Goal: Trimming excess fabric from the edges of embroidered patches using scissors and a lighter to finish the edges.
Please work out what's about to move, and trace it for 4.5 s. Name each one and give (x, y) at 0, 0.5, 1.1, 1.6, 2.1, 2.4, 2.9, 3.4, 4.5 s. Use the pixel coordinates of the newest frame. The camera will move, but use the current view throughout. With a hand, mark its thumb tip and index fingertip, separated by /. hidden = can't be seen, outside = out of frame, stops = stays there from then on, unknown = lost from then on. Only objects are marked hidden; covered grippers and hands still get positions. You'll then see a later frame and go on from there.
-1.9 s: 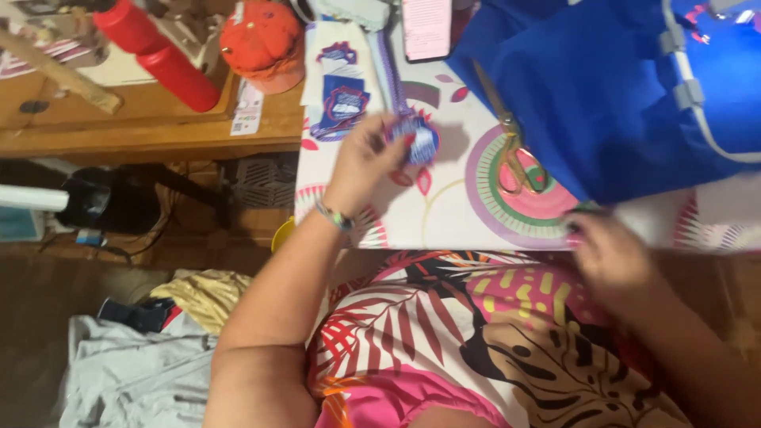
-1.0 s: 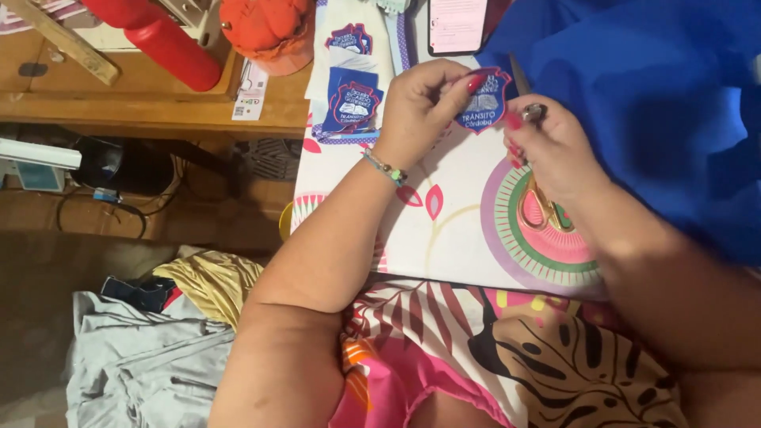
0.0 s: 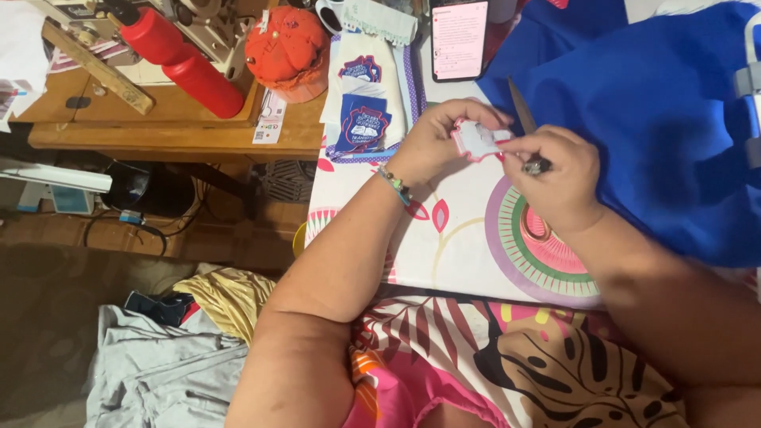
blue shield-shaped embroidered patch: (480, 139) (477, 146) (478, 146) (477, 164) (477, 155) (477, 158) (474, 155) (477, 160) (488, 140)
small purple lighter with metal top: (536, 166) (530, 173) (530, 173) (527, 160) (561, 147) (542, 158) (561, 156) (541, 166) (501, 166)
left hand: (489, 144)/(499, 124) (486, 135)/(491, 117) (481, 136)/(471, 132) (489, 152)/(472, 158) (486, 144)/(467, 152) (487, 149)/(470, 153) (484, 146)/(465, 148) (480, 155)/(470, 152) (466, 144)/(468, 153)
right hand: (506, 149)/(503, 144) (505, 153)/(501, 156) (511, 155)/(502, 158) (484, 168)/(494, 143) (526, 147)/(509, 128) (492, 153)/(499, 137) (515, 133)/(518, 134) (504, 139)/(502, 137) (504, 147)/(489, 154)

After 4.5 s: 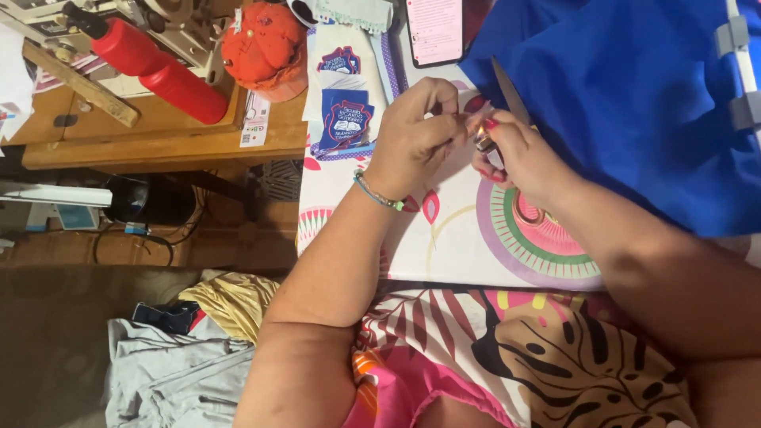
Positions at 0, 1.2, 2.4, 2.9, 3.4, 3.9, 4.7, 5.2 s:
blue shield-shaped embroidered patch: (471, 124) (474, 136) (473, 102) (472, 101) (474, 100) (478, 101) (476, 106) (475, 108)
small purple lighter with metal top: (489, 149) (519, 121) (469, 161) (473, 159) (473, 155) (481, 150) (488, 145) (490, 144)
left hand: (449, 130)/(450, 139) (481, 141)/(492, 125) (456, 94)/(471, 90) (454, 92)/(468, 94) (454, 94)/(468, 78) (458, 99)/(474, 78) (460, 102)/(469, 88) (461, 100)/(469, 91)
right hand: (490, 128)/(476, 137) (488, 133)/(483, 115) (470, 141)/(457, 132) (474, 137)/(461, 130) (476, 133)/(456, 124) (485, 126)/(463, 117) (493, 125)/(473, 123) (494, 122)/(481, 123)

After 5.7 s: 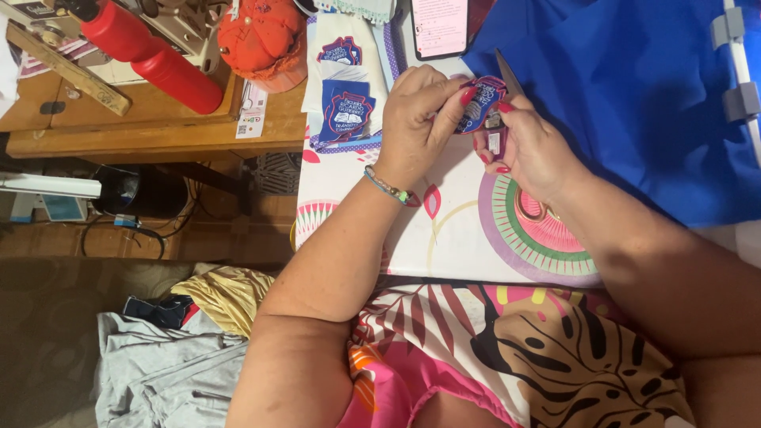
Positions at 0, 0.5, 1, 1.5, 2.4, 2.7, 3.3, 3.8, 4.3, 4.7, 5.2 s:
blue shield-shaped embroidered patch: (478, 103) (478, 105) (477, 106) (471, 118) (469, 89) (468, 89) (468, 90) (468, 91) (465, 92) (465, 92) (487, 80)
small purple lighter with metal top: (496, 137) (499, 133) (502, 131) (530, 110) (488, 141) (489, 139) (493, 136) (494, 135) (492, 133) (491, 133) (543, 101)
left hand: (465, 93)/(472, 84) (466, 94)/(471, 86) (466, 93)/(471, 85) (479, 107)/(477, 104) (456, 85)/(461, 90) (457, 84)/(460, 91) (457, 85)/(460, 92) (458, 87)/(455, 97) (457, 84)/(453, 99) (457, 83)/(453, 99) (475, 102)/(474, 102)
right hand: (502, 114)/(480, 108) (505, 110)/(490, 109) (510, 110)/(497, 111) (498, 111)/(509, 106) (493, 127)/(480, 119) (492, 118)/(477, 112) (497, 115)/(472, 93) (499, 115)/(483, 107) (498, 115)/(489, 113) (499, 109)/(490, 112) (508, 96)/(523, 106)

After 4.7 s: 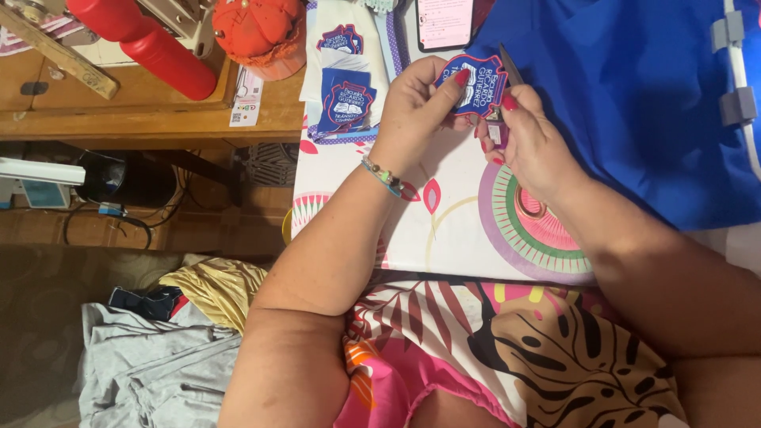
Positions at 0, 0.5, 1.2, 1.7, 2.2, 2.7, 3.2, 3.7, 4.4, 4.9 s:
blue shield-shaped embroidered patch: (473, 84) (496, 73) (490, 70) (485, 69) (485, 71) (484, 72) (485, 74) (495, 76) (487, 71) (488, 73)
small purple lighter with metal top: (496, 128) (551, 97) (495, 127) (498, 124) (504, 120) (511, 116) (518, 108) (542, 94) (495, 132) (497, 131)
left hand: (465, 76)/(460, 92) (483, 95)/(482, 95) (475, 84)/(471, 97) (469, 83)/(463, 96) (470, 84)/(459, 100) (469, 84)/(455, 101) (470, 85)/(459, 101) (476, 87)/(472, 102) (468, 79)/(460, 101) (469, 81)/(460, 102)
right hand: (505, 104)/(496, 106) (516, 91)/(530, 102) (503, 111)/(483, 94) (504, 99)/(489, 95) (511, 95)/(501, 96) (520, 94)/(512, 97) (538, 78)/(523, 85) (523, 84)/(517, 89) (503, 108)/(480, 90) (505, 106)/(480, 86)

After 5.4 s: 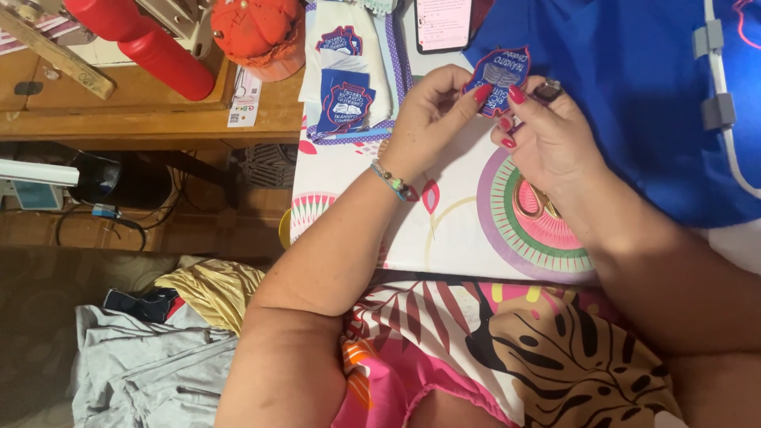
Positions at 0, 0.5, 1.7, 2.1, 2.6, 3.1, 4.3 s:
blue shield-shaped embroidered patch: (498, 81) (485, 73) (500, 87) (490, 79) (483, 74) (491, 81) (490, 83)
small purple lighter with metal top: (543, 93) (502, 132) (548, 92) (504, 129) (498, 140) (494, 138) (514, 120)
left hand: (481, 93)/(478, 100) (469, 84)/(462, 99) (482, 100)/(469, 108) (465, 80)/(459, 97) (460, 75)/(454, 90) (468, 83)/(461, 96) (467, 85)/(457, 99)
right hand: (510, 94)/(519, 95) (507, 112)/(497, 110) (517, 90)/(534, 102) (507, 116)/(489, 111) (498, 106)/(489, 114) (500, 119)/(478, 105) (525, 95)/(515, 101)

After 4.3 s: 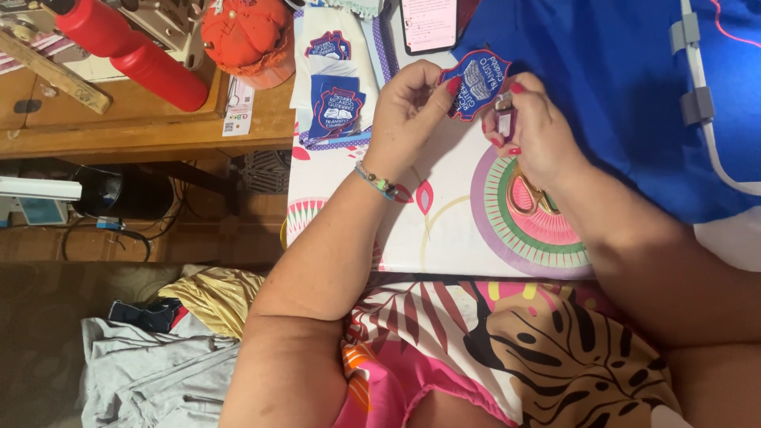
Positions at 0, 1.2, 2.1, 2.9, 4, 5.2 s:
blue shield-shaped embroidered patch: (477, 82) (465, 78) (467, 80) (465, 85) (470, 87) (448, 81)
small purple lighter with metal top: (504, 118) (488, 131) (491, 123) (504, 113) (531, 98) (479, 139)
left hand: (453, 85)/(445, 99) (450, 83)/(448, 93) (452, 84)/(448, 96) (453, 88)/(445, 101) (473, 101)/(476, 95) (436, 70)/(448, 77)
right hand: (513, 93)/(504, 98) (485, 95)/(466, 95) (498, 103)/(483, 101) (513, 93)/(502, 92) (498, 93)/(513, 107) (479, 124)/(461, 118)

